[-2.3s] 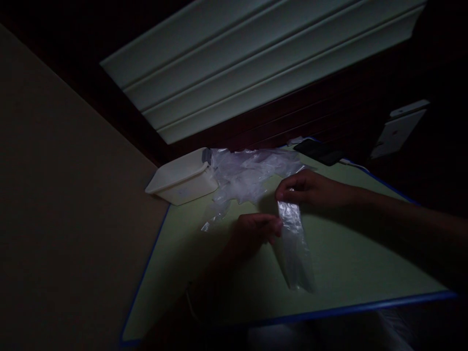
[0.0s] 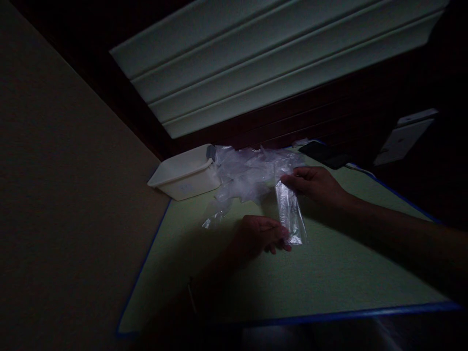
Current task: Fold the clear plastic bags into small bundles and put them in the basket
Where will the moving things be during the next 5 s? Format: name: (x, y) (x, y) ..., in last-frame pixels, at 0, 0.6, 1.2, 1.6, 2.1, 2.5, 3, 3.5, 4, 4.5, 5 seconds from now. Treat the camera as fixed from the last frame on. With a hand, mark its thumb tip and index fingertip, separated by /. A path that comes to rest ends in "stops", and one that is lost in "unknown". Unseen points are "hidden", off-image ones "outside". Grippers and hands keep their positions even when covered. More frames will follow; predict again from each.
clear plastic bag: (290, 212) (286, 226) (281, 240) (284, 242) (290, 256) (290, 251) (281, 236) (277, 236) (279, 238) (276, 226) (277, 217)
left hand: (289, 228)/(288, 236) (267, 204)/(268, 207) (269, 207)/(268, 214) (268, 207)/(266, 210) (266, 210)/(263, 209) (264, 208)/(265, 207) (269, 209)/(262, 205) (265, 206)/(259, 202) (266, 205)/(266, 210) (265, 202)/(265, 212) (278, 214)/(274, 223)
right hand: (281, 178)/(291, 187) (274, 196)/(282, 203) (270, 210)/(275, 212) (272, 209)/(276, 212) (274, 207)/(269, 207) (278, 205)/(273, 211) (272, 203)/(266, 202) (271, 204)/(274, 212) (276, 200)/(279, 212) (273, 200)/(285, 211) (276, 191)/(283, 203)

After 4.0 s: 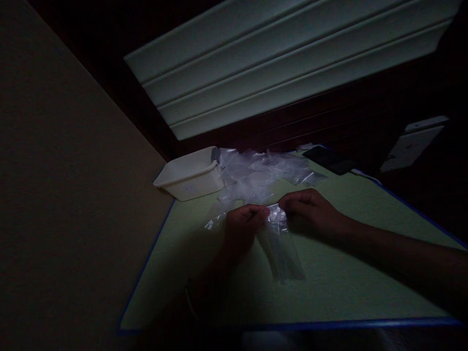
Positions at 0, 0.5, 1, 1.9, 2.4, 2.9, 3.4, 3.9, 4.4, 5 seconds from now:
clear plastic bag: (282, 242) (279, 230) (280, 221) (285, 208) (286, 210) (288, 208) (283, 234) (285, 234) (287, 233) (287, 229)
left hand: (269, 209)/(269, 213) (268, 206)/(268, 216) (280, 218)/(276, 227) (282, 219)/(287, 226) (283, 219)/(286, 229) (282, 221)/(284, 227) (268, 210)/(269, 220) (270, 210)/(270, 219) (272, 213)/(270, 207) (266, 209)/(270, 207)
right hand: (279, 204)/(282, 216) (276, 204)/(288, 215) (279, 194)/(286, 207) (286, 184)/(289, 195) (286, 185)/(291, 196) (285, 183)/(292, 196) (277, 207)/(285, 217) (276, 212)/(278, 216) (279, 206)/(273, 208) (285, 206)/(274, 209)

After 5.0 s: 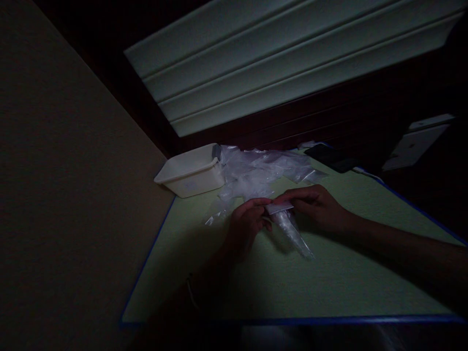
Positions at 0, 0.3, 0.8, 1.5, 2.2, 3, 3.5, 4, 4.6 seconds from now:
clear plastic bag: (287, 226) (279, 221) (280, 223) (281, 216) (280, 217) (284, 224) (286, 222) (285, 217) (287, 218)
left hand: (266, 205)/(270, 204) (274, 211)/(268, 204) (273, 209)/(275, 215) (280, 217)/(279, 221) (275, 210)/(275, 220) (283, 220)/(280, 224) (290, 227)/(287, 236) (272, 207)/(278, 222) (286, 225)/(285, 231)
right hand: (286, 203)/(275, 206) (286, 202)/(271, 198) (277, 207)/(279, 210) (279, 198)/(281, 204) (278, 200)/(282, 207) (276, 208)/(277, 209) (276, 203)/(279, 206) (277, 198)/(280, 201) (278, 198)/(279, 201)

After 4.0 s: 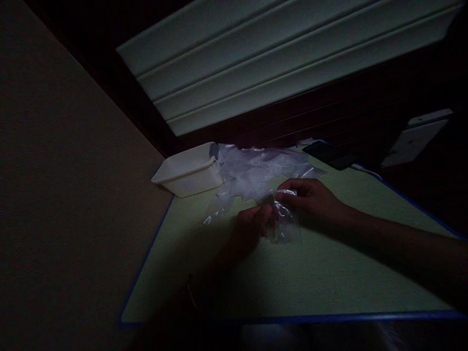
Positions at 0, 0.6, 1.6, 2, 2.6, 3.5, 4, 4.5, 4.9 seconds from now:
clear plastic bag: (284, 215) (286, 216) (280, 205) (273, 202) (271, 205) (274, 204) (272, 209) (276, 226) (277, 230)
left hand: (270, 205)/(277, 220) (285, 223)/(284, 230) (275, 208)/(269, 205) (262, 201)/(259, 198) (263, 202)/(261, 198) (261, 205)/(262, 207) (247, 207)/(252, 223) (272, 211)/(270, 216) (279, 221)/(274, 216)
right hand: (275, 196)/(278, 199) (276, 196)/(278, 199) (281, 182)/(284, 186) (280, 186)/(285, 188) (280, 192)/(275, 187) (281, 188)/(281, 188) (281, 189)/(277, 178) (278, 208)/(268, 191) (279, 213)/(266, 195)

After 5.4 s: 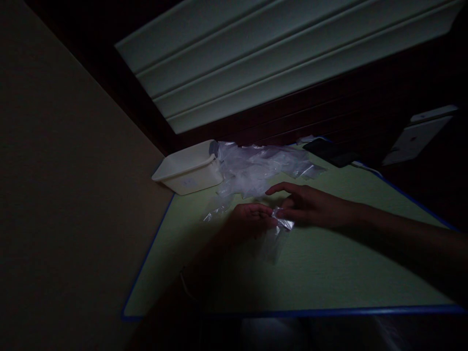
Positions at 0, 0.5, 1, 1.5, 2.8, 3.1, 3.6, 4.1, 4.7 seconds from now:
clear plastic bag: (278, 230) (276, 231) (272, 216) (270, 217) (279, 218) (278, 215) (279, 217) (273, 211) (272, 205)
left hand: (279, 222)/(274, 217) (277, 216)/(273, 217) (267, 202)/(263, 205) (267, 201)/(264, 210) (273, 205)/(273, 212) (267, 203)/(267, 212) (262, 203)/(267, 199) (267, 200)/(260, 192) (265, 198)/(265, 197)
right hand: (279, 215)/(266, 198) (276, 207)/(276, 214) (274, 205)/(276, 208) (273, 209)/(279, 210) (276, 197)/(276, 204) (276, 202)/(278, 204) (282, 198)/(273, 201) (275, 205)/(280, 209) (277, 198)/(275, 200)

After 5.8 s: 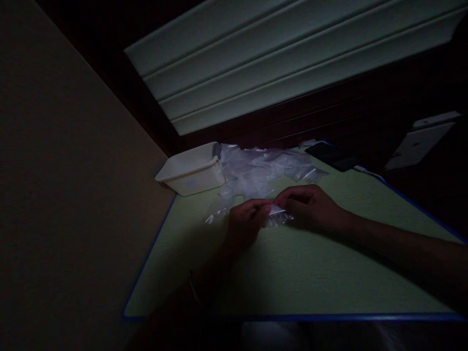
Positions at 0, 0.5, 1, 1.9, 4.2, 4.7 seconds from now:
clear plastic bag: (276, 214) (273, 207) (272, 202) (270, 206) hidden hidden
right hand: (281, 202)/(278, 207) (277, 206)/(276, 207) (278, 201)/(273, 200) (277, 203)/(273, 204) (274, 219)/(282, 229) (272, 218)/(281, 229)

